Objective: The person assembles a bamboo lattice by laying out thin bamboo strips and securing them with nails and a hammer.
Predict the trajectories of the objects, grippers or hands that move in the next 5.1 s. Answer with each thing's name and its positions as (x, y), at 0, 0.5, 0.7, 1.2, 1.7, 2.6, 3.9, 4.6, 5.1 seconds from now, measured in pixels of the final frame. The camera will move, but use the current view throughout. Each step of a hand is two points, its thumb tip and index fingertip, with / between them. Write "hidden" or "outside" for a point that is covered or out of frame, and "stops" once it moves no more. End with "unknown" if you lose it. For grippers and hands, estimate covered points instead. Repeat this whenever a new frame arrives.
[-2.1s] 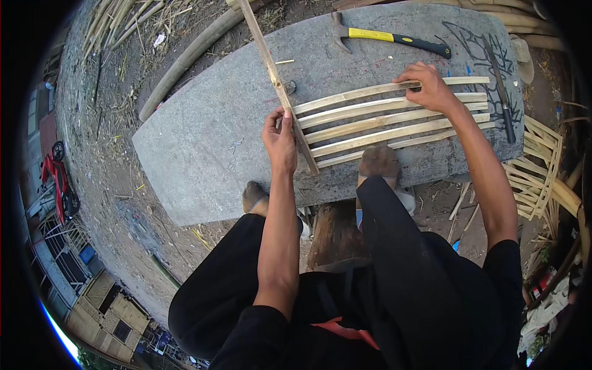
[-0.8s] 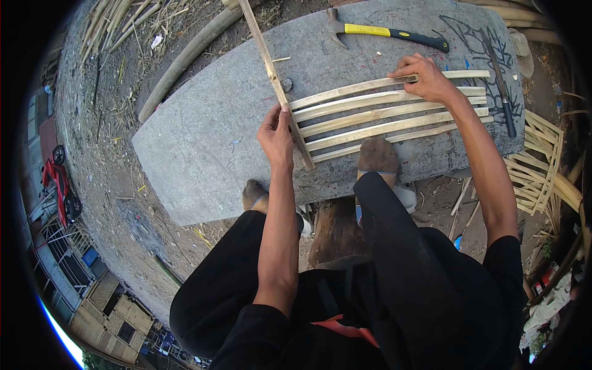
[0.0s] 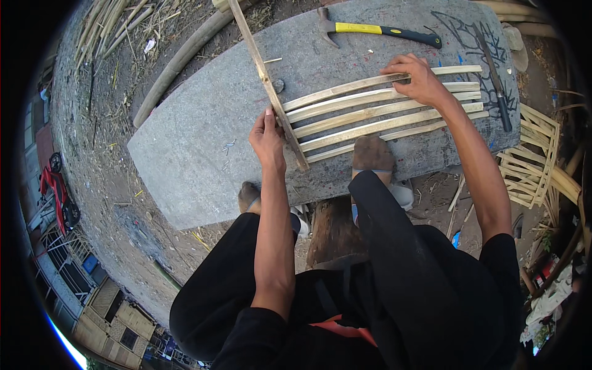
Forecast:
thin bamboo strip: (386, 79) (387, 76) (386, 75) (386, 76) (385, 76) (382, 73) (382, 65) stops
bamboo lattice frame with long crossbar: (284, 121) (284, 123) (285, 123) (285, 122) (285, 121) (283, 121) (282, 110) stops
left hand: (271, 110)/(274, 106) (264, 106)/(271, 104) (262, 102)/(271, 101) (267, 107)/(268, 102) (261, 107)/(271, 102) (271, 102)/(271, 98) (277, 86)/(267, 77) (274, 90)/(264, 82) (260, 103)/(258, 100)
right hand: (399, 85)/(384, 72) (416, 80)/(411, 67) (420, 81)/(414, 69) (416, 80)/(410, 69) (419, 79)/(413, 69) (412, 77)/(408, 64) (411, 70)/(408, 57) (410, 71)/(407, 58) (419, 74)/(418, 61)

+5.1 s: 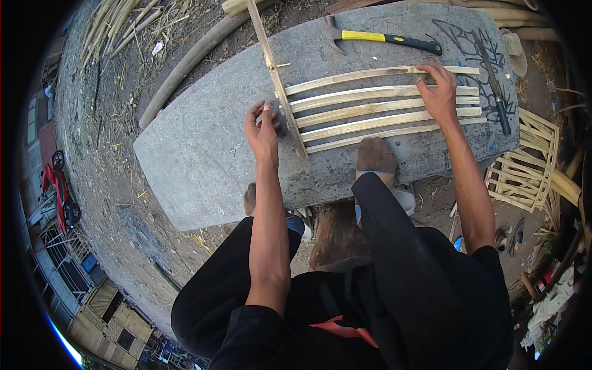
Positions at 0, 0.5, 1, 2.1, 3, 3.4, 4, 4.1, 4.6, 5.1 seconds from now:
small metal nail: hidden hidden hidden hidden hidden hidden (329, 122) (332, 120) (327, 121) (272, 91)
left hand: (267, 107)/(265, 104) (242, 116)/(234, 110) (233, 170)/(218, 165) (241, 148)/(235, 141) (231, 155)/(226, 151) (235, 149)/(231, 147) (328, 126)/(323, 121) (332, 127)/(326, 121) (324, 122)/(323, 119) (270, 95)/(270, 93)
right hand: (420, 80)/(418, 67) (429, 86)/(428, 76) (426, 181)/(426, 176) (434, 179)/(432, 173) (434, 180)/(432, 173) (417, 164)/(414, 155) (337, 126)/(333, 117) (340, 125)/(336, 117) (334, 131)/(334, 120) (386, 118)/(383, 111)

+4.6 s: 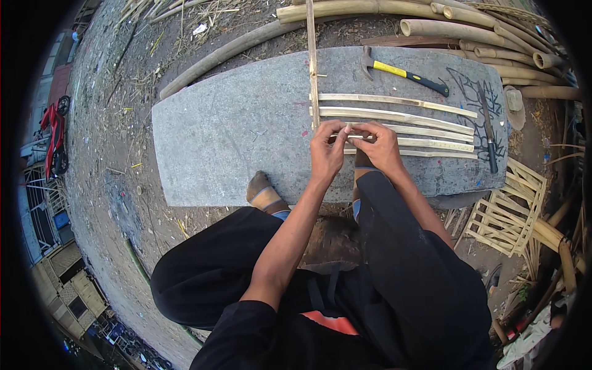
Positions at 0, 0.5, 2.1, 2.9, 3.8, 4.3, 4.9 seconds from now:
small metal nail: (349, 128) (306, 93) hidden hidden hidden hidden hidden
left hand: (347, 127)/(346, 125) (305, 96)/(303, 95) (312, 101)/(311, 96) (312, 100)/(311, 95) (312, 100)/(309, 96) (317, 96)/(316, 93) (322, 97)/(321, 93)
right hand: (353, 138)/(354, 129) (395, 138)/(393, 133) (401, 107)/(406, 92) (388, 132)/(396, 99) (398, 127)/(413, 101) (442, 231)/(448, 221) (490, 246)/(493, 241)

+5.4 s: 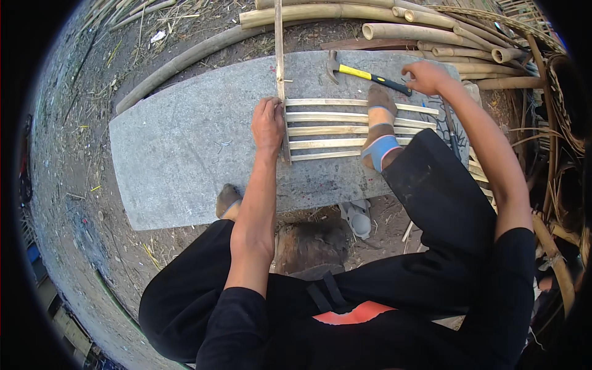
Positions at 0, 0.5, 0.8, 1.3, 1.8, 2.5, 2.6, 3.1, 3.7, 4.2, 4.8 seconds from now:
claw hammer with yellow and black handle: (364, 75) (362, 74) (366, 70) (330, 80) (321, 130) (311, 129) (311, 131) (312, 130) (312, 129) (312, 129) (309, 123)
left hand: (281, 105)/(279, 101) (281, 105)/(277, 102) (284, 104)/(281, 100) (283, 106)/(280, 101) (283, 104)/(281, 99) (284, 104)/(281, 100) (285, 104)/(282, 100) (284, 104)/(282, 99) (285, 105)/(281, 99) (285, 103)/(282, 92) (295, 131)/(281, 85)
right hand: (412, 86)/(408, 74) (376, 83)/(375, 73) (382, 78)/(380, 69) (324, 98)/(331, 103) (316, 148)/(323, 148) (310, 144)/(317, 145) (311, 144)/(318, 145) (310, 144)/(318, 145) (310, 145)/(317, 147) (310, 144)/(317, 147) (309, 137)/(316, 139)

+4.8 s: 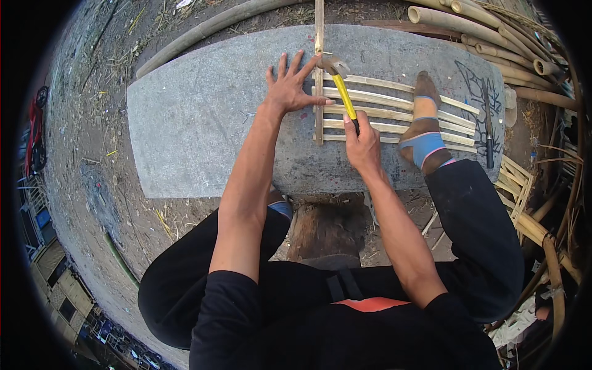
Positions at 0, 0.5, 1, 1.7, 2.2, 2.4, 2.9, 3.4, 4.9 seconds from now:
claw hammer with yellow and black handle: (348, 102) (355, 103) (354, 100) (362, 97) (354, 98) (368, 92) (357, 96) (360, 92) (360, 97)
right hand: (346, 117)/(352, 119) (356, 118)/(363, 118) (356, 116)/(364, 117) (357, 113)/(364, 116) (356, 111)/(364, 116) (361, 108)/(368, 114) stops

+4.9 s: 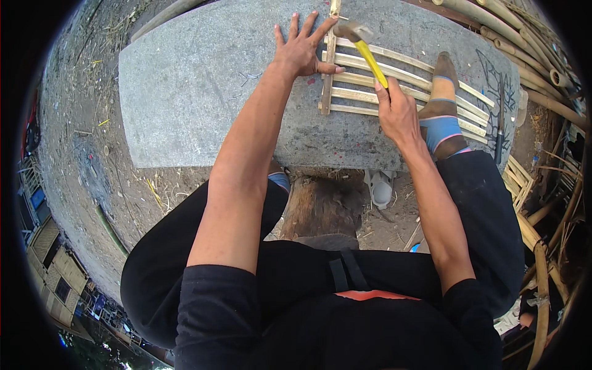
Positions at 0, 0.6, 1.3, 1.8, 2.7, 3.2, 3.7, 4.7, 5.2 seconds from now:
claw hammer with yellow and black handle: (376, 68) (376, 68) (394, 65) (379, 66) (380, 52) (379, 54) (383, 59) (384, 62) (385, 63)
right hand: (376, 84)/(383, 89) (374, 80)/(382, 87) (389, 79)/(391, 95) (377, 80)/(380, 91) (376, 68)/(378, 80) (376, 70)/(377, 80) (379, 74)/(379, 84) stops

